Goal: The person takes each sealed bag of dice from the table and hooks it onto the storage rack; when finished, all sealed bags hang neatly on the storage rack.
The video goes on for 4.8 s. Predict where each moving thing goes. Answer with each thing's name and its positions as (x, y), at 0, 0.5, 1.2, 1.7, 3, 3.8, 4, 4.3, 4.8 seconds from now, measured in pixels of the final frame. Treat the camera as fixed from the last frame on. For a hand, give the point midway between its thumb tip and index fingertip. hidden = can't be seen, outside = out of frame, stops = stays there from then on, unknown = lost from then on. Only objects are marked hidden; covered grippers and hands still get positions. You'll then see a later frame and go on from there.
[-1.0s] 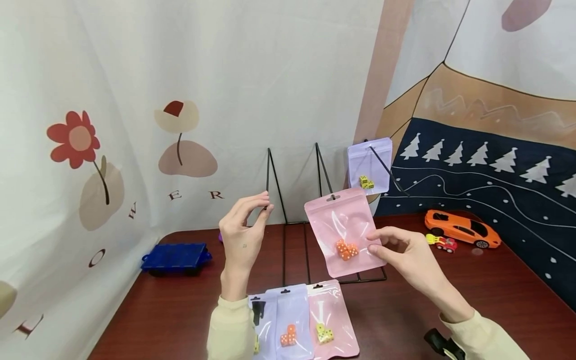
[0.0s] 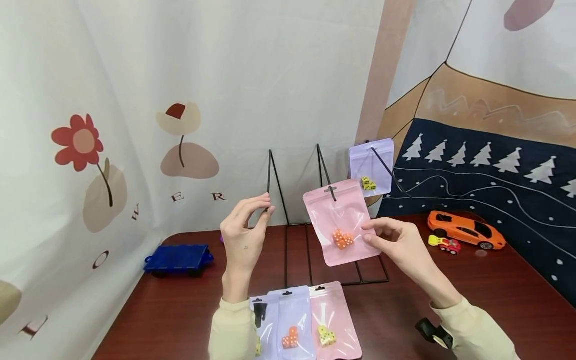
pink bag with orange dice: (341, 223) (339, 217) (337, 206) (334, 202) (330, 192) (328, 184) (327, 183) (327, 181) (325, 178)
right hand: (357, 233) (354, 227) (350, 217) (347, 213) (340, 202) (336, 194) (336, 193) stops

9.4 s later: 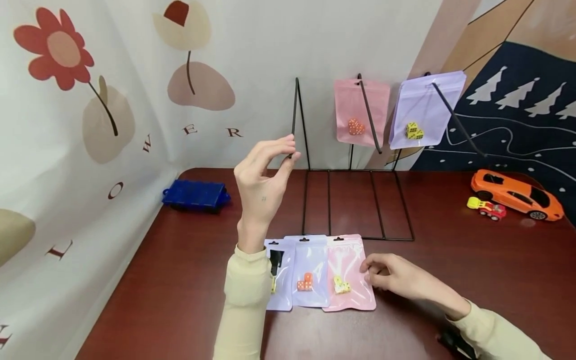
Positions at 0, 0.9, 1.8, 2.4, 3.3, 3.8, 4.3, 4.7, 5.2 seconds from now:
pink bag with yellow dice: (348, 273) (362, 261) (367, 233) (385, 210) (380, 194) (379, 190) (374, 182) (372, 177) (369, 164)
right hand: (356, 278) (371, 263) (385, 241) (406, 225) (402, 210) (399, 206) (394, 197) (391, 190) (385, 178)

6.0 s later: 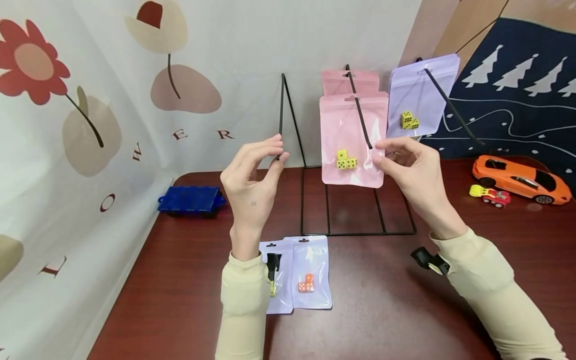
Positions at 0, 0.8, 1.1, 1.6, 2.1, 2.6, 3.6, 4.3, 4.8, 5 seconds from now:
pink bag with yellow dice: (354, 140) (351, 125) (351, 122) (351, 116) (352, 115) (354, 111) stops
right hand: (367, 151) (364, 135) (364, 133) (362, 128) (363, 126) (369, 125) (410, 119) (452, 124) (459, 128) (458, 130)

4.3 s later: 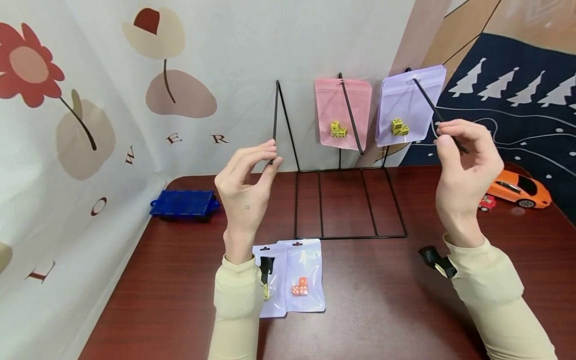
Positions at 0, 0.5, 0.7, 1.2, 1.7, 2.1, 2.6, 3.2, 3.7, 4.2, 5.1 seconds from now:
pale lavender-white bag with yellow dice: (269, 281) (269, 281) (269, 281) (269, 281) (269, 281) (269, 281) (269, 281) (272, 286) (272, 278) (277, 255) (283, 209)
left hand: (271, 156) (270, 155) (270, 155) (263, 159) (254, 212) (245, 251) (232, 287) (235, 299) (236, 287) (237, 270) (240, 233)

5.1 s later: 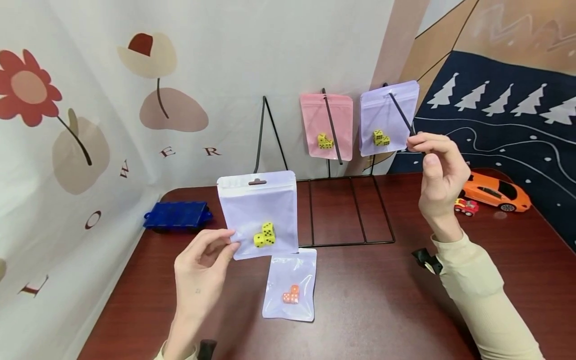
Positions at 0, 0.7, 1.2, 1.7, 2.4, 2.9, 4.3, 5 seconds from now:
pale lavender-white bag with yellow dice: (260, 215) (258, 208) (261, 202) (265, 195) (270, 177) (272, 158) (271, 140) (270, 139)
left hand: (228, 241) (228, 233) (230, 227) (235, 219) (243, 200) (249, 180) (247, 158) (247, 158)

